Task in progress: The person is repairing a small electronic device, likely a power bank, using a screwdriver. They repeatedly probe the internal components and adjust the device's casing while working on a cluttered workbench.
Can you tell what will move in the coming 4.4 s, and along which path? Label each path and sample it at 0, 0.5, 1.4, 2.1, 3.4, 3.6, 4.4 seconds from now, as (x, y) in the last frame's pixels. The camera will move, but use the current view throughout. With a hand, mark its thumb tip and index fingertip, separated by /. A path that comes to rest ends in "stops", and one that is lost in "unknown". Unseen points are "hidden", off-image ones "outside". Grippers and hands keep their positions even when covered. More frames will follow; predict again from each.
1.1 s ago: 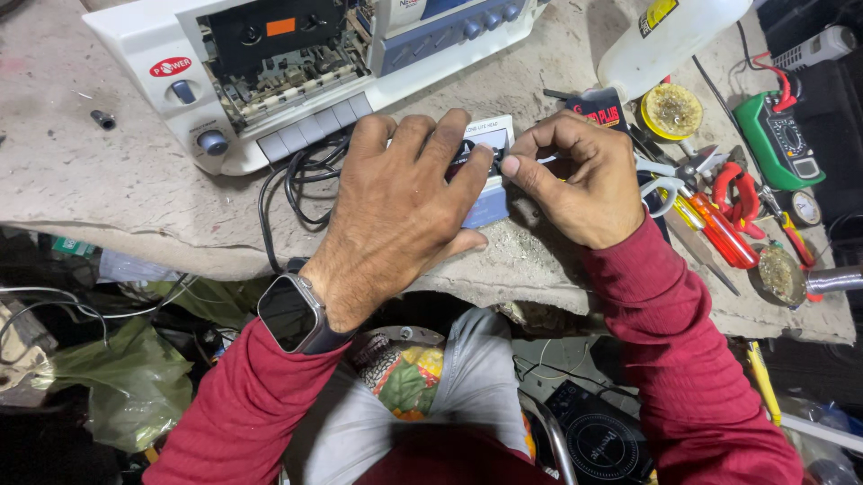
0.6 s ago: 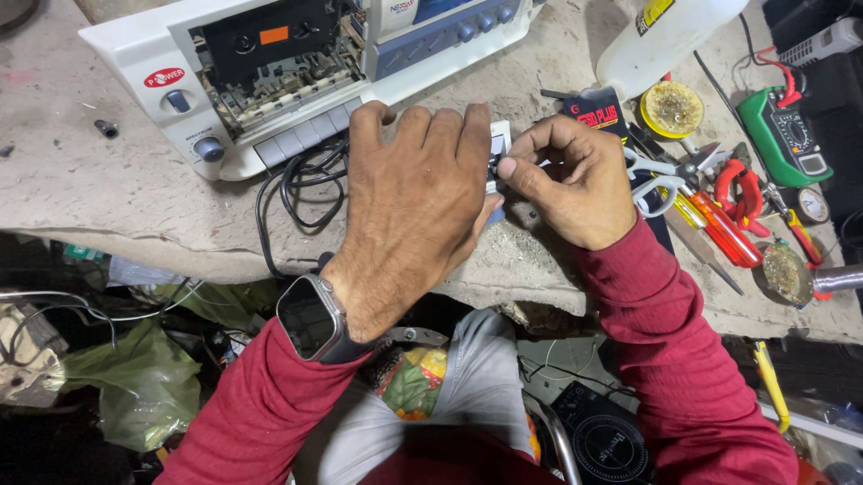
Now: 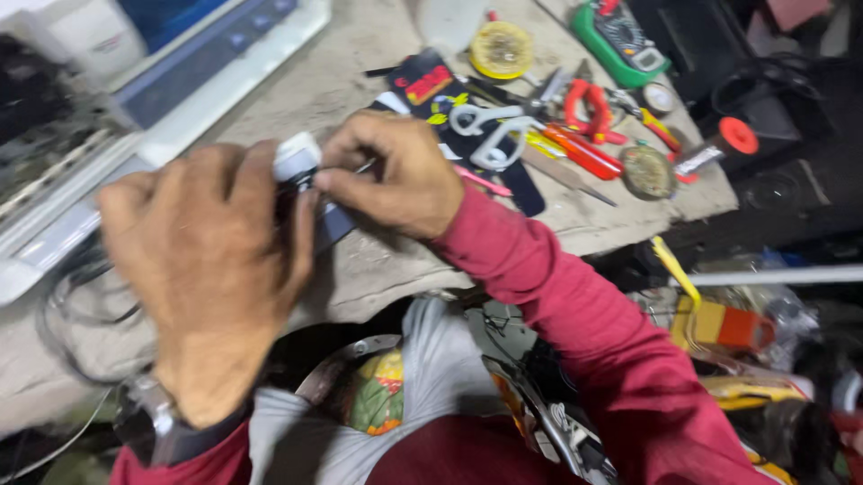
long screwdriver with red-orange handle: (553, 133) (549, 124) (688, 142) (499, 234) (486, 265) (494, 262) (494, 263)
small white and blue plastic device casing: (302, 186) (298, 190) (310, 195) (310, 199) (317, 194) (315, 196) (303, 205)
left hand: (306, 195)/(262, 153) (301, 189)/(256, 149) (306, 197)/(272, 154) (309, 200)/(274, 170) (296, 194)/(271, 175) (285, 193)/(269, 175) (271, 209)/(262, 184)
right hand: (318, 180)/(327, 166) (564, 153)/(579, 123) (635, 202)/(652, 173) (535, 267)/(551, 231) (533, 322)/(517, 258) (521, 319)/(530, 265) (514, 315)/(524, 272)

